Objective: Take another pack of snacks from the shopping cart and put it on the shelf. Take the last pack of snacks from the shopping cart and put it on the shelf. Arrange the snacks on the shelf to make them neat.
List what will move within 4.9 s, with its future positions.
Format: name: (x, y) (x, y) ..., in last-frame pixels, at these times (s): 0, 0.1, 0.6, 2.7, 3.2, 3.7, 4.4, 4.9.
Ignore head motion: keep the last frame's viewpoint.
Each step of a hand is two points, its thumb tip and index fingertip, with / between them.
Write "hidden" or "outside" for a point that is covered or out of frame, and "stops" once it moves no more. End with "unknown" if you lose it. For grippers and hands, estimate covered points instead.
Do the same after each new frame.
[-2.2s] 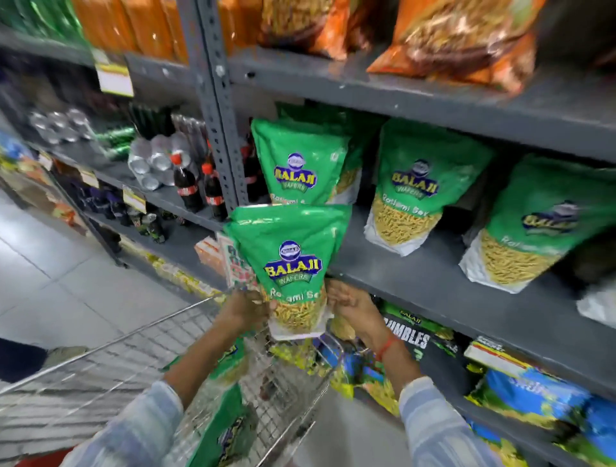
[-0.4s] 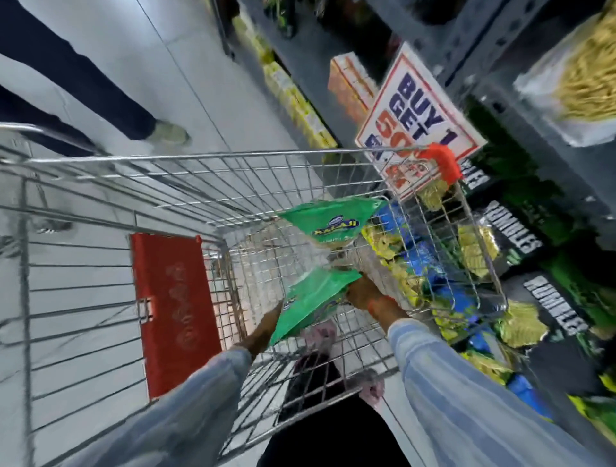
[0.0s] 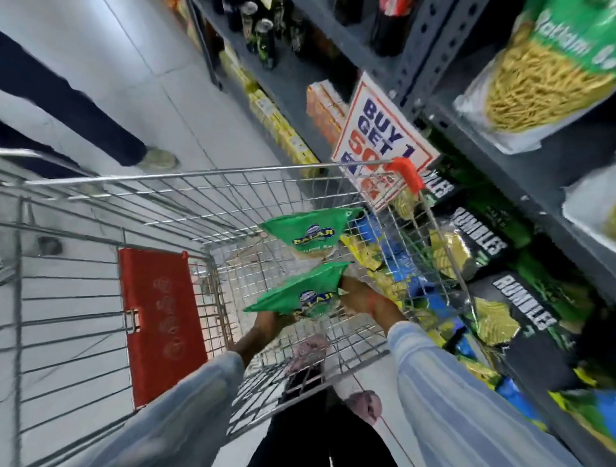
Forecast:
green Balaji Ratlami Sev pack: hidden (314, 288) outside hidden hidden outside stops
green Balaji Ratlami Sev pack: (311, 232) (311, 232) (311, 232) (312, 234) (360, 228) outside outside outside

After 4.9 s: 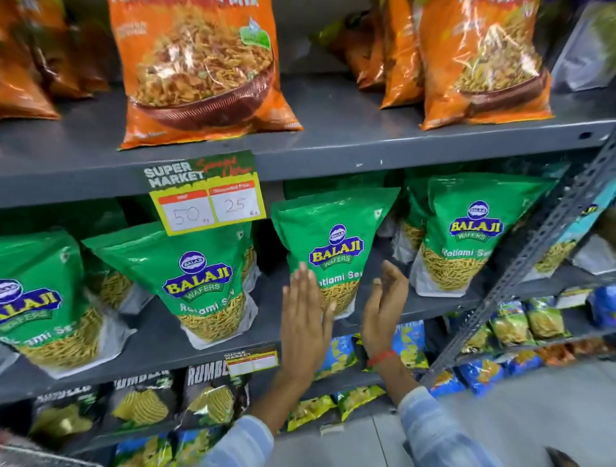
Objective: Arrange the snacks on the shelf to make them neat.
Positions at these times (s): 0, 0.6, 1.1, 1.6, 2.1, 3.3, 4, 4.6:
green Balaji Ratlami Sev pack: (193, 282) (193, 282) (193, 282) (193, 282) (193, 282) (193, 282) (212, 274) (226, 276)
green Balaji Ratlami Sev pack: (333, 250) (333, 250) (333, 250) (333, 250) (330, 255) (347, 248) (379, 250) (379, 250)
green Balaji Ratlami Sev pack: (472, 231) (457, 233) (452, 233) (459, 243) stops
left hand: (332, 301)/(306, 268) (444, 284)/(413, 271) (451, 284)/(426, 282) (423, 289)/(391, 258) (328, 311)/(307, 307) (343, 313)/(310, 283) (210, 338)/(179, 301) (214, 337)/(199, 304)
right hand: (379, 278)/(382, 262) (461, 279)/(478, 274) (475, 271)/(469, 265) (433, 296)/(445, 270) (339, 294)/(349, 276) (370, 284)/(387, 266) (244, 298)/(245, 290) (253, 308)/(246, 311)

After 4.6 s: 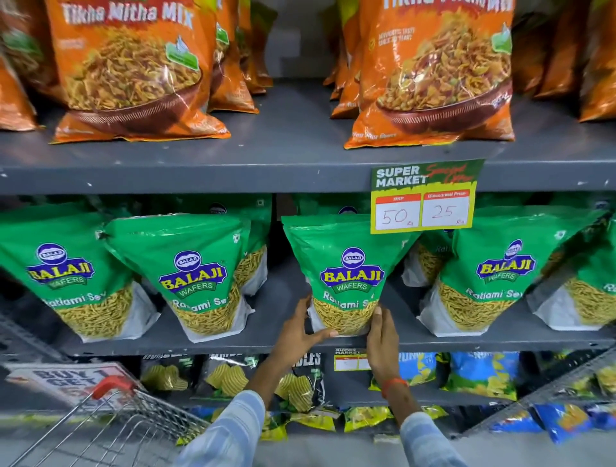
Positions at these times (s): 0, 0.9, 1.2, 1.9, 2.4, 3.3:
green Balaji Ratlami Sev pack: (193, 277) (193, 277) (199, 273) (220, 270) stops
green Balaji Ratlami Sev pack: (69, 273) (69, 273) (69, 273) (69, 273) (69, 273) (81, 271)
left hand: (338, 331)/(317, 297) (279, 325)/(218, 291) (214, 336)/(178, 299) (214, 333)/(202, 314) (216, 335)/(199, 313) (94, 332)/(65, 309)
right hand: (376, 309)/(365, 312) (314, 313)/(312, 295) (215, 311)/(240, 288) (215, 317)/(236, 296) (212, 320)/(255, 296) (92, 328)/(123, 289)

